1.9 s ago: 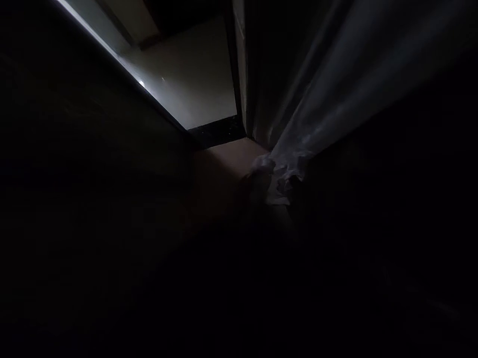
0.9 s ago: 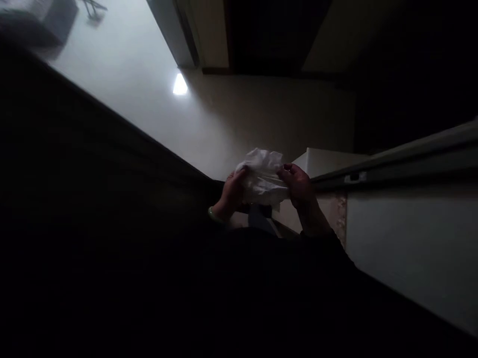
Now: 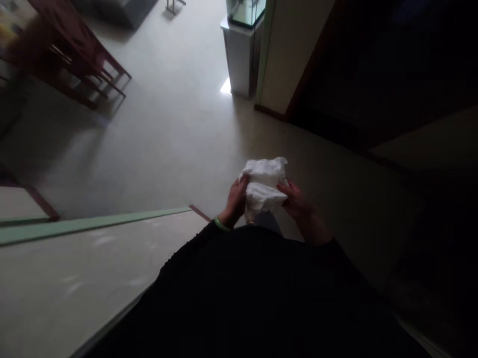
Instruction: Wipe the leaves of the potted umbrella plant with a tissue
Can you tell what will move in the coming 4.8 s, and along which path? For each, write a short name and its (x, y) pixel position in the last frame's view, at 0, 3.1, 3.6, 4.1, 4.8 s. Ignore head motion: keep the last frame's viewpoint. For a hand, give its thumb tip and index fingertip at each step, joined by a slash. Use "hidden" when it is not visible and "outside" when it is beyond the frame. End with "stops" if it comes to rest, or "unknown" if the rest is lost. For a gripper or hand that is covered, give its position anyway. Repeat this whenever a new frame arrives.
white tissue: (264, 185) outside outside outside outside
left hand: (245, 171)/(253, 176) outside outside outside outside
right hand: (274, 184)/(272, 179) outside unknown

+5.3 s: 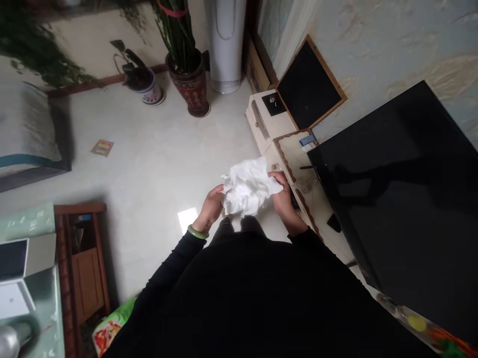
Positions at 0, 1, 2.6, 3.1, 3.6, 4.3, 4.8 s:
white tissue: (249, 187) (289, 87) (308, 80) (306, 82) (310, 91) (315, 101) (316, 106)
left hand: (229, 194)/(229, 190) (278, 75)/(278, 70) (312, 77)/(308, 82) (308, 79)/(305, 81) unknown
right hand: (268, 179)/(268, 179) (307, 87)/(306, 91) unknown

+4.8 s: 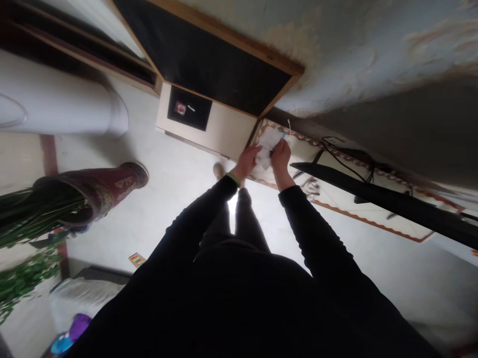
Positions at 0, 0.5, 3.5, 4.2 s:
white tissue: (267, 146) (266, 144) (85, 299) outside
left hand: (263, 146)/(263, 144) (260, 142)/(261, 142) (76, 307)/(72, 314) outside

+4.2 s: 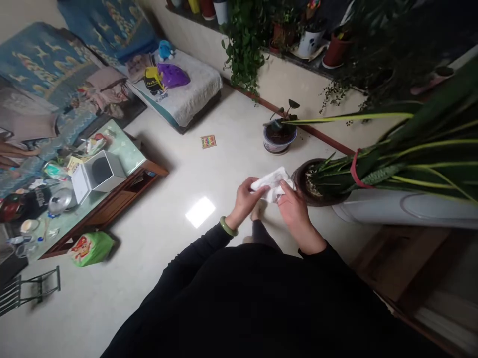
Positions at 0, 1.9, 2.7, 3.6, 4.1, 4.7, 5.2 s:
white tissue: (272, 185) outside outside outside outside outside outside
left hand: (269, 186)/(259, 184) outside outside outside outside outside outside
right hand: (280, 180)/(282, 177) outside outside outside outside outside unknown

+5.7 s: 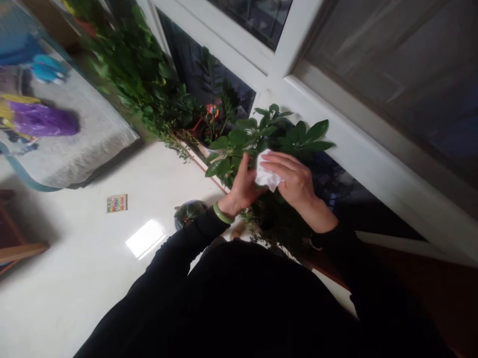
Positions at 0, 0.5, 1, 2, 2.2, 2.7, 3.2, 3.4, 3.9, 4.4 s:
white tissue: (267, 170) (288, 181) (310, 170) (281, 169) (283, 162) (276, 185) (297, 182) (286, 186) (291, 200) (304, 176)
left hand: (245, 154)/(267, 163) (239, 155)/(264, 159) (241, 155)/(268, 159) (243, 159)/(263, 161) (242, 157)/(265, 165) (246, 158)/(263, 165) (246, 159)/(274, 158) (247, 158)/(275, 156) (244, 157)/(265, 161) (241, 156)/(262, 158)
right hand: (280, 169)/(258, 165) (302, 188)/(278, 179) (307, 174)/(286, 164) (290, 164)/(268, 158) (291, 160)/(270, 154) (273, 179)/(262, 177) (293, 178)/(293, 175) (284, 186)/(280, 179) (300, 203)/(283, 190) (305, 173)/(295, 163)

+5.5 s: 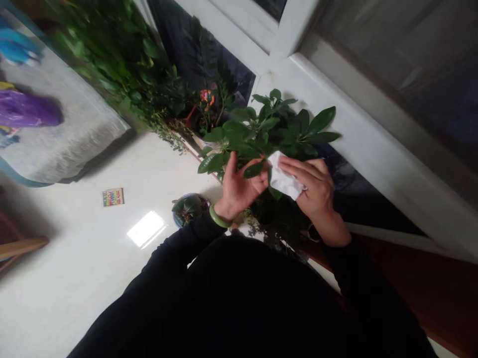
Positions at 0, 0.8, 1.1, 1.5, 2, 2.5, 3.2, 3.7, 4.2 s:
white tissue: (284, 176) (286, 177) (329, 177) (282, 169) (299, 168) (307, 158) (303, 167) (299, 161) (304, 153)
left hand: (234, 152)/(259, 152) (230, 149)/(260, 152) (230, 147)/(259, 148) (238, 150)/(257, 157) (235, 144)/(256, 157) (238, 146)/(255, 160) (239, 150)/(259, 161) (251, 151)/(260, 160) (244, 135)/(269, 143)
right hand: (285, 174)/(274, 164) (288, 176)/(276, 167) (330, 172)/(326, 159) (290, 170)/(274, 157) (298, 161)/(292, 148) (311, 154)/(299, 145) (304, 161)/(295, 151) (302, 154)/(290, 146) (299, 147)/(291, 138)

